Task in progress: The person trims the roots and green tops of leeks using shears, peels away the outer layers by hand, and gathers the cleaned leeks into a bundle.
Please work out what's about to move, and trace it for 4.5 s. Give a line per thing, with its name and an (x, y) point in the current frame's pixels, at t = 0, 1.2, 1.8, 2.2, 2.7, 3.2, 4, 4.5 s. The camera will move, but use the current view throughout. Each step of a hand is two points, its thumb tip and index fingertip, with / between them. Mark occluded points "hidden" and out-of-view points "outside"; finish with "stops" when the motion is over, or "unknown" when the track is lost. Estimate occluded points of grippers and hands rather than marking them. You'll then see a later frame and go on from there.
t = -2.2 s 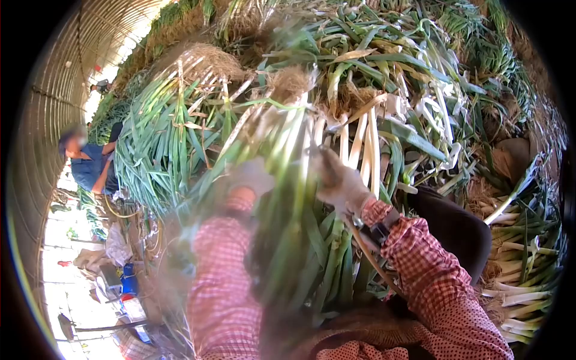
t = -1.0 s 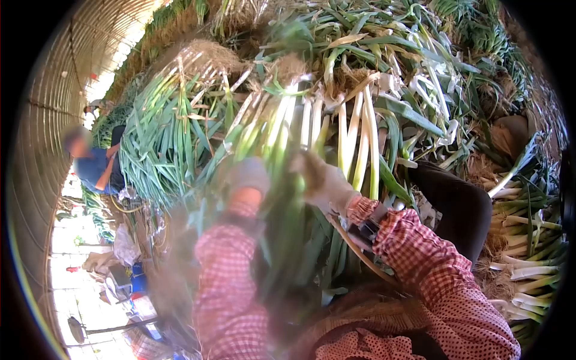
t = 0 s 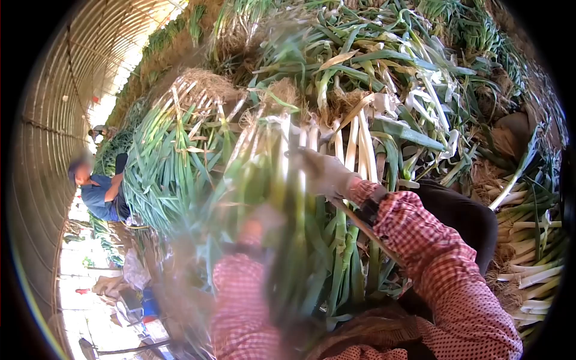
metal trimming tool with hose: (301, 160) (324, 195) (443, 153) (437, 158) (419, 163) (407, 174) (418, 172) (404, 174)
broken green leek top: hidden hidden hidden (320, 172) (303, 188) (316, 88) (316, 77) (316, 77)
thick leek: (282, 175) (296, 191) (294, 175) stops
left hand: (285, 223)/(278, 215) (313, 221)/(296, 210) (300, 213)/(283, 197) (323, 175)/(317, 167) (317, 198)/(300, 187) (286, 80)/(282, 81) (299, 116)/(301, 122) (394, 179)/(388, 180)
right hand: (309, 184)/(305, 151) (328, 221)/(325, 175) (434, 176)/(444, 133) (436, 183)/(439, 144) (422, 198)/(425, 151) (419, 204)/(414, 160) (423, 206)/(426, 162) (407, 199)/(412, 167)

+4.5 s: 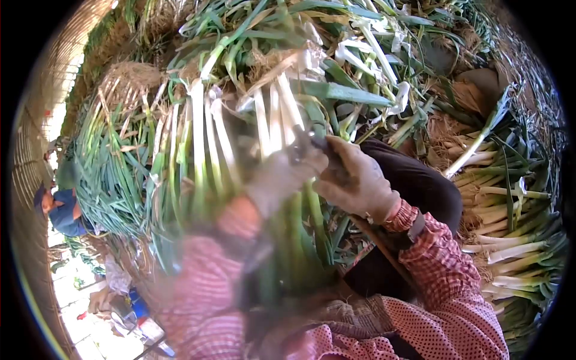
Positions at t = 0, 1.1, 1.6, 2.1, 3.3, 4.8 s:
metal trimming tool with hose: (315, 151) (234, 198) (206, 216) (225, 211) (288, 199) (247, 222)
thin leek: hidden hidden (164, 160) (190, 168) (197, 299) hidden
left hand: (307, 155)/(304, 154) (240, 181)/(231, 172) (181, 191)/(177, 194) (207, 211)/(205, 214) outside/(171, 354) (178, 187)/(169, 183)
right hand: (321, 181)/(329, 139) (254, 224)/(228, 175) (228, 238)/(205, 198) (240, 234)/(224, 190) (305, 148)/(290, 140) (272, 242)/(250, 188)

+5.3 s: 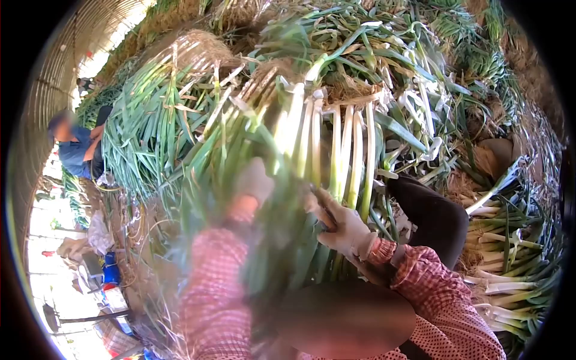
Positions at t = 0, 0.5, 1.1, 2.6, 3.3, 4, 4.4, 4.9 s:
metal trimming tool with hose: (318, 209) (306, 169) (312, 221) (279, 113) (305, 145) (314, 125) (326, 162) (355, 163)
thick leek: (288, 148) (274, 142) (304, 147) stops
leek: hidden hidden hidden (254, 117) (283, 147) (278, 137) (273, 151) (282, 144)
left hand: (268, 174)/(260, 166) (240, 169)/(243, 173) (251, 166)/(250, 165) (250, 145)/(248, 136) (270, 172)/(266, 173) (282, 143)/(259, 146) (275, 168)/(265, 160) (272, 91)/(269, 101)
right hand: (324, 236)/(319, 190) (311, 198)/(309, 153) (323, 245)/(313, 201) (284, 130)/(286, 110) (321, 166)/(314, 146) (333, 143)/(320, 136) (340, 184)/(331, 161) (366, 192)/(354, 155)

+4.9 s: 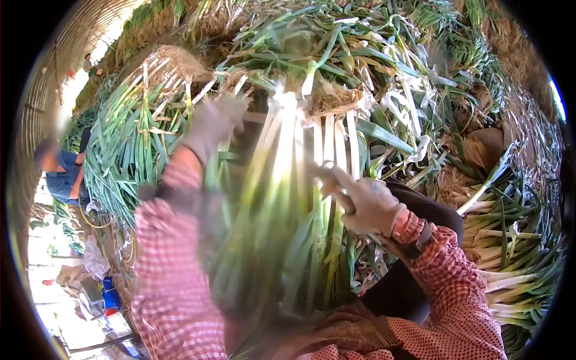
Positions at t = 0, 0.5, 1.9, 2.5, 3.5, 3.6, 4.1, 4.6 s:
metal trimming tool with hose: (335, 189) (315, 191) (267, 162) (272, 148) (343, 200) (343, 200) (343, 200) (337, 197)
thin leek: hidden hidden (244, 151) (248, 167) (323, 209) (287, 245) hidden hidden
left hand: (239, 113)/(238, 122) (257, 187)/(247, 187) (247, 173)/(239, 169) (246, 205)/(240, 197) (237, 343)/(237, 314) (200, 342)/(197, 326) outside (218, 255)/(213, 247)
right hand: (350, 214)/(335, 174) (330, 218)/(316, 172) (277, 178)/(268, 154) (282, 175)/(276, 146) (430, 131)/(435, 117) (404, 136)/(403, 124) (349, 176)/(364, 127) (337, 227)/(356, 172)

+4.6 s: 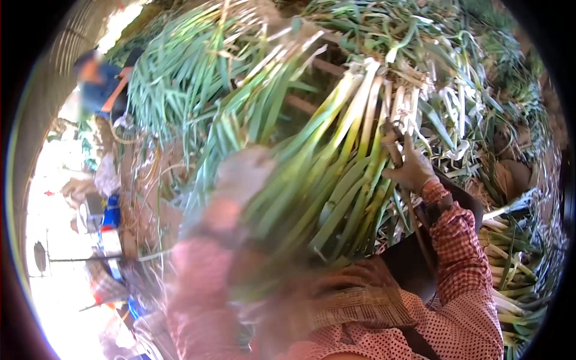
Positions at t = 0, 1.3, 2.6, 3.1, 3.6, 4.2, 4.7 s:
metal trimming tool with hose: (392, 147) (349, 130) (331, 80) (305, 115) (290, 104) (324, 129) (325, 79)
slender leek: hidden (312, 69) (299, 74) (293, 82) (296, 76) stops
leek: hidden (278, 70) (278, 70) (278, 70) (267, 81) (300, 92) (301, 91)
left hand: (270, 162)/(264, 156) (302, 100)/(287, 98) (302, 110)/(293, 115) (292, 116)/(288, 120) (275, 108)/(260, 104) (300, 118)/(288, 123) (295, 118)/(286, 124)
right hand: (385, 173)/(411, 134) (353, 154)/(347, 117) (327, 92)/(335, 76) (318, 135)/(309, 114) (298, 121)/(290, 99) (331, 145)/(325, 117) (321, 91)/(328, 79)

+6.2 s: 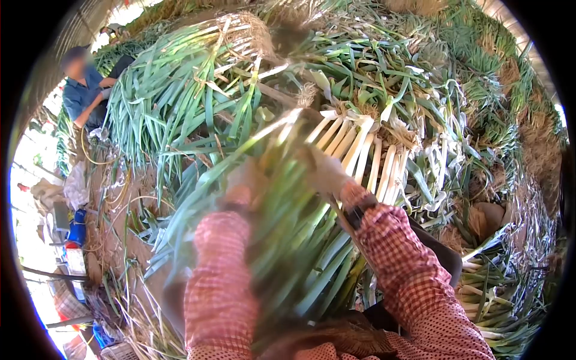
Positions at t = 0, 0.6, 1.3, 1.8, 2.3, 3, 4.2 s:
metal trimming tool with hose: (308, 160) (299, 193) (321, 212) (314, 159) (328, 196) (306, 197) (306, 155)
leek: (281, 139) (278, 148) (291, 140) (290, 130) (288, 138) (290, 141) (289, 137)
leek with dry outer skin: (252, 142) (257, 148) (251, 139) (251, 139) (251, 139) (262, 134) (249, 142)
left hand: (266, 174)/(253, 165) (263, 171)/(255, 162) (274, 153)/(272, 156) (270, 143)/(257, 141) (269, 166)/(257, 156) (267, 158)/(254, 143) (279, 162)/(261, 158)
right hand: (309, 176)/(310, 148) (300, 214)/(303, 180) (331, 235)/(321, 194) (316, 176)/(317, 151) (333, 221)/(324, 184) (308, 221)/(303, 183) (302, 170)/(307, 149)

